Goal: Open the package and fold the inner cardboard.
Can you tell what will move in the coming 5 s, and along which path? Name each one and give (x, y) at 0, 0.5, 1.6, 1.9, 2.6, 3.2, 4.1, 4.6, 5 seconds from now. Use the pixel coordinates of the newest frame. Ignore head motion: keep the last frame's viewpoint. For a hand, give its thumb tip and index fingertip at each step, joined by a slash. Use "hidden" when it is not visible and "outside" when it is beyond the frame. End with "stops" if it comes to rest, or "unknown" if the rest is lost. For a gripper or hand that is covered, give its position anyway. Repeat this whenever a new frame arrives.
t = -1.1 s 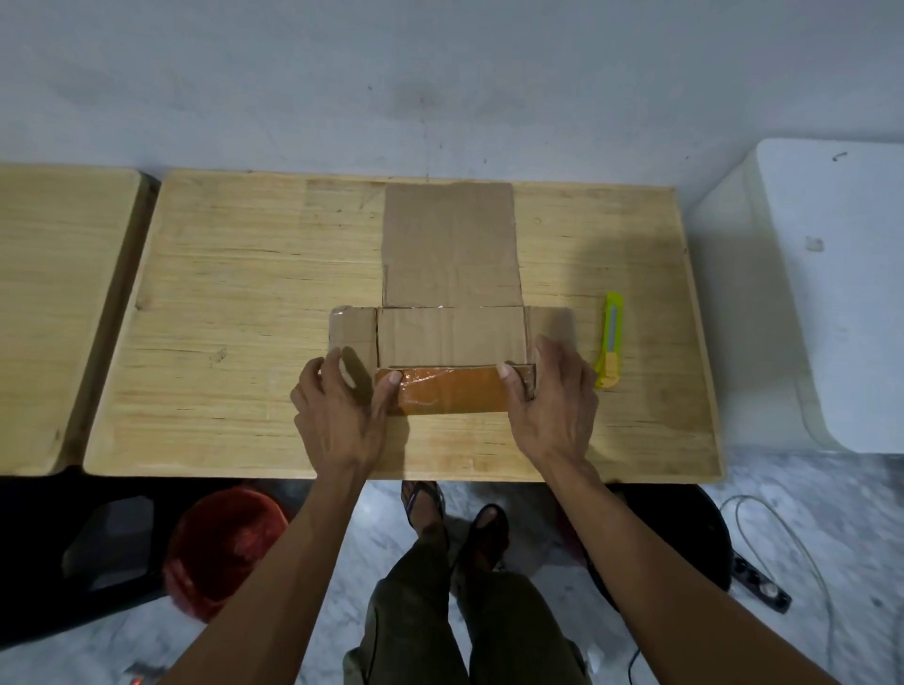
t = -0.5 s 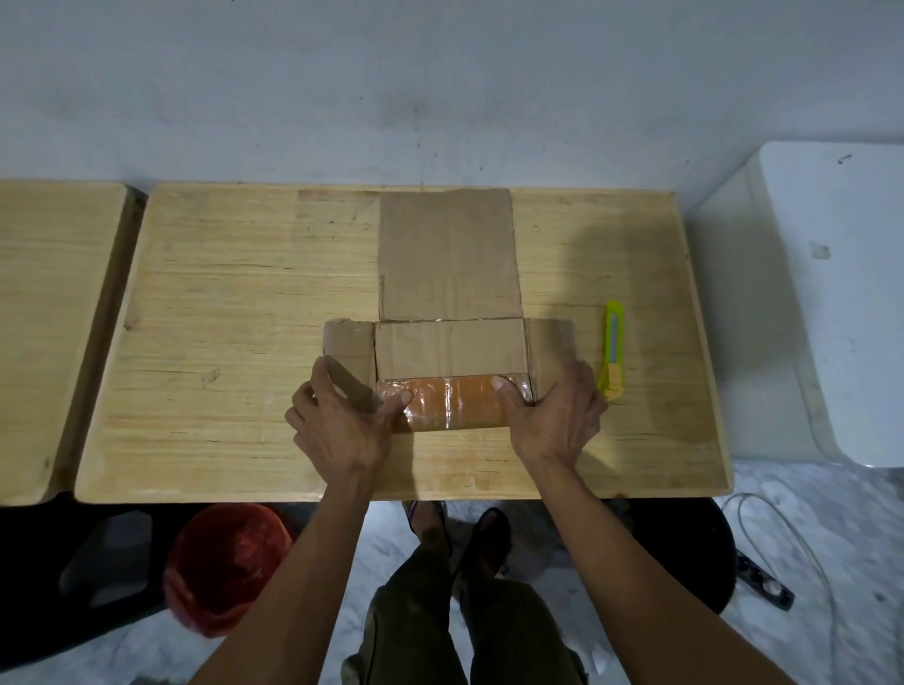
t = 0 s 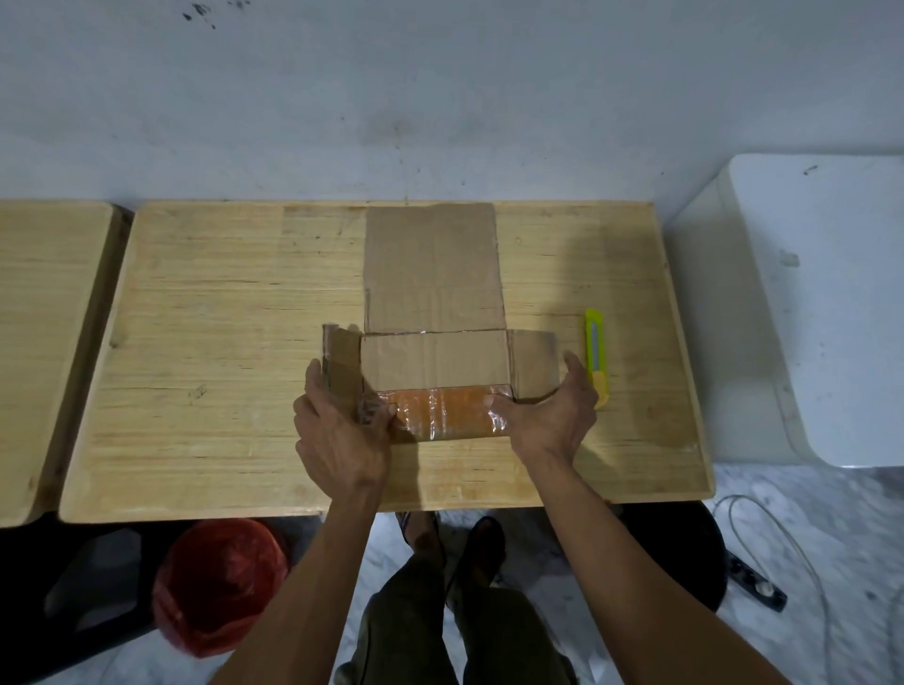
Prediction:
taped brown cardboard: (435, 333) (436, 334) (432, 323) (431, 324) (430, 323) (432, 323) (436, 373) (446, 396) (445, 408)
left hand: (392, 407)/(314, 362) (393, 407)/(315, 363) (372, 384)/(350, 364) (376, 367)/(338, 341) (394, 353)/(356, 290) (396, 352)/(364, 292) (358, 299)/(388, 314) (390, 333)/(387, 341) (406, 349)/(411, 339)
right hand: (481, 398)/(566, 356) (490, 388)/(573, 359) (480, 370)/(504, 337) (509, 328)/(511, 314) (493, 311)/(514, 290) (502, 294)/(507, 285) (528, 295)/(505, 298) (483, 309)/(474, 310) (466, 345)/(473, 321)

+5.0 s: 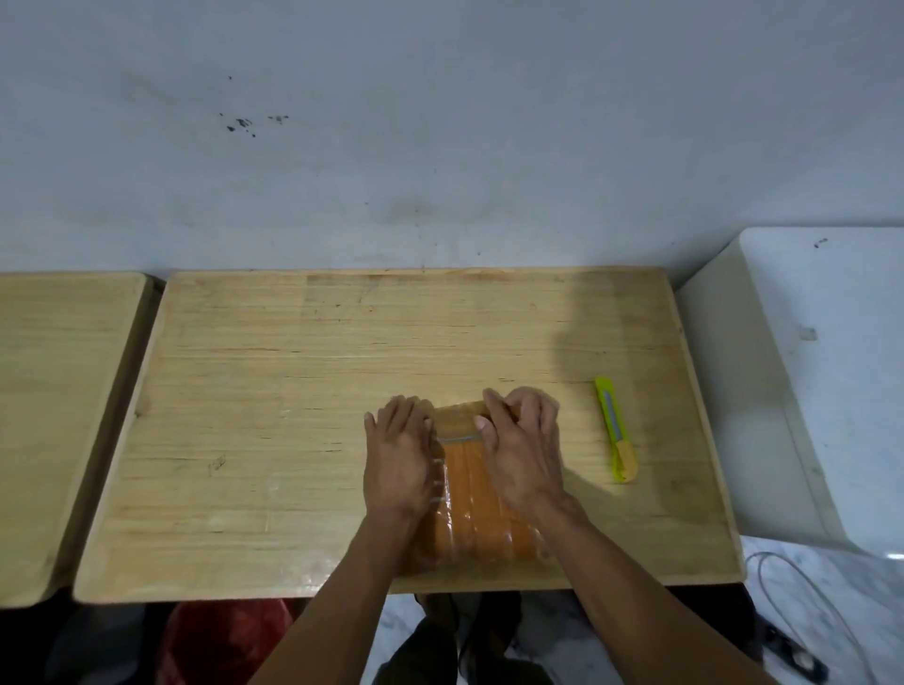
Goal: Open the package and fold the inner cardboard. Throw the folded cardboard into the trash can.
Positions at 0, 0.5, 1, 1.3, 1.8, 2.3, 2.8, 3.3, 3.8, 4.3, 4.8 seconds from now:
taped brown cardboard: (463, 483) (464, 505) (459, 495) (457, 479) (456, 480) (457, 483) (474, 515) (497, 639) outside outside outside
left hand: (425, 422)/(429, 409) (445, 461)/(425, 422) (446, 449)/(423, 407) (443, 445)/(418, 403) (440, 456)/(416, 410) (427, 469)/(409, 427) (444, 498)/(422, 448) (491, 613)/(468, 508) outside outside/(782, 681) (757, 670)/(742, 612)
right hand: (484, 418)/(490, 391) (482, 452)/(493, 416) (479, 451)/(500, 408) (479, 439)/(501, 397) (472, 454)/(495, 410) (482, 464)/(510, 426) (500, 483)/(553, 438) (560, 610)/(643, 562) outside outside outside

